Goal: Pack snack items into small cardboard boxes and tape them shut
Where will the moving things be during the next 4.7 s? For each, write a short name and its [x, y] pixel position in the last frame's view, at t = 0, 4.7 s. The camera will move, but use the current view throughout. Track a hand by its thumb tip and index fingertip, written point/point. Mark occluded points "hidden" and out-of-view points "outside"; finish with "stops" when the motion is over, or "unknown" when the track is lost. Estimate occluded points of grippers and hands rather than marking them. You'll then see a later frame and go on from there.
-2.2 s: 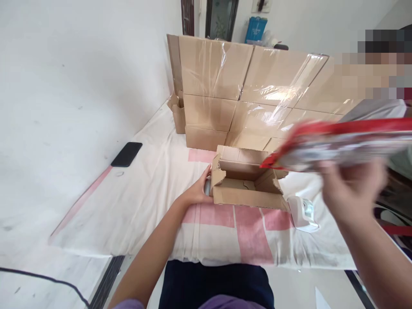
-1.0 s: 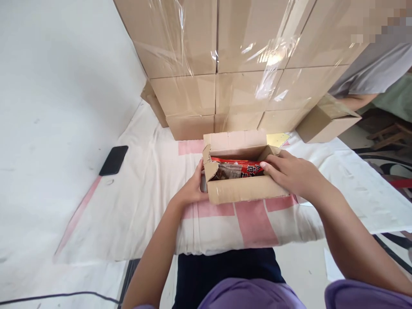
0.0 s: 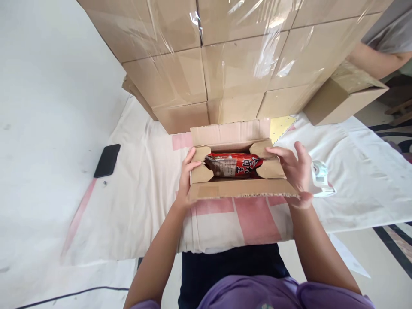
small cardboard box: [237, 169] [230, 177]
left hand: [205, 187]/[202, 162] [206, 195]/[180, 161]
right hand: [307, 194]/[288, 139] outside

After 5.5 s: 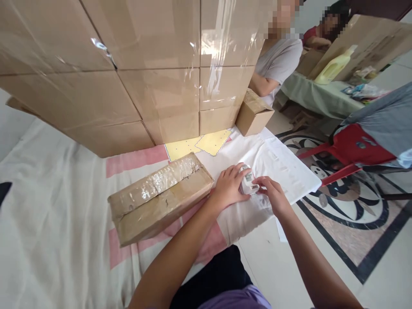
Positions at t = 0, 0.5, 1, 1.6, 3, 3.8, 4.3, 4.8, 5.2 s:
small cardboard box: [161, 199] [161, 199] [161, 199] [161, 199] [164, 195] [167, 186] [155, 192] [271, 149] [252, 136]
left hand: [249, 196]/[251, 170] [248, 196]/[252, 173] [248, 194]/[253, 178] [246, 191]/[258, 179] [128, 218]/[130, 221] [122, 197]/[108, 189] [112, 194]/[113, 195] [125, 194]/[127, 193] [101, 197]/[108, 205]
right hand: [260, 178]/[254, 184] [257, 179]/[261, 186] [254, 191]/[258, 199] [254, 203]/[259, 211] [188, 174]/[183, 172] [184, 180]/[187, 157] [177, 204]/[182, 165] [271, 160]/[302, 148] [252, 138]/[288, 119]

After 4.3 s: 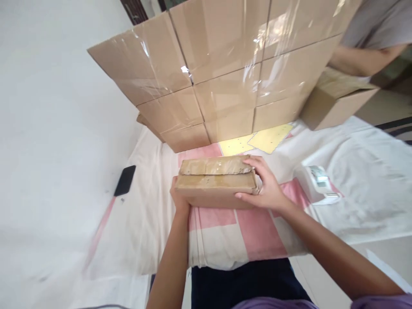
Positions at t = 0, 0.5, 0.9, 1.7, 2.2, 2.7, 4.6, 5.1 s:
small cardboard box: [216, 182] [370, 145] [333, 129] hidden hidden hidden [295, 140] [295, 140]
small cardboard box: hidden [148, 125] [148, 125] [149, 118] [149, 115] [131, 125] hidden hidden
white snack packet: hidden hidden hidden hidden hidden hidden [181, 223] [184, 207]
right hand: [239, 194]/[245, 159] [371, 161]/outside [334, 131]/outside [135, 132]/[138, 121] [154, 123]/[159, 114] unknown

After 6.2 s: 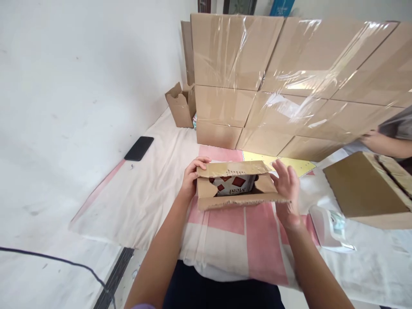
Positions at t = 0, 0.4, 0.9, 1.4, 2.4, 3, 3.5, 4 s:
small cardboard box: [237, 186] [232, 185] [231, 184] [229, 185] [222, 178] [248, 190] [255, 188] [257, 189]
left hand: [201, 169]/[203, 170] [208, 176]/[205, 173] [208, 177]/[208, 171] [209, 178]/[208, 181] [205, 161]/[214, 168] [218, 169]/[222, 165] [202, 166]/[199, 160] [190, 163]/[183, 155]
right hand: [300, 216]/[288, 164] [263, 182]/[266, 163] [272, 187]/[271, 167] [265, 187]/[263, 173] [271, 191]/[277, 170] [289, 193]/[277, 188] [287, 199]/[277, 195] [287, 198]/[276, 196]

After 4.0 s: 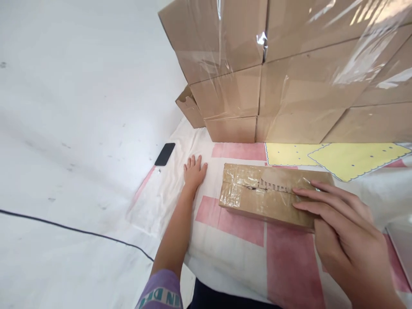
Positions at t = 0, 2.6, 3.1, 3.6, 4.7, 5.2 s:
small cardboard box: [274, 196] hidden hidden [261, 195] stops
right hand: [316, 213]/[296, 209] outside outside outside unknown

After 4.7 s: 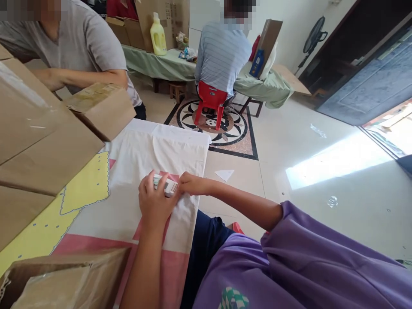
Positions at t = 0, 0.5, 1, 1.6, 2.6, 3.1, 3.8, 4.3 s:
white tape dispenser: [165, 185] [167, 186] [169, 186] [169, 186] [169, 187] [176, 188] [171, 186] [171, 187]
left hand: [178, 185]/[169, 175] [179, 191]/[178, 179] [180, 191]/[160, 171] [179, 192]/[160, 171] [181, 193]/[171, 174] [182, 191]/[181, 185] [183, 196]/[180, 190] [211, 262]/[210, 256]

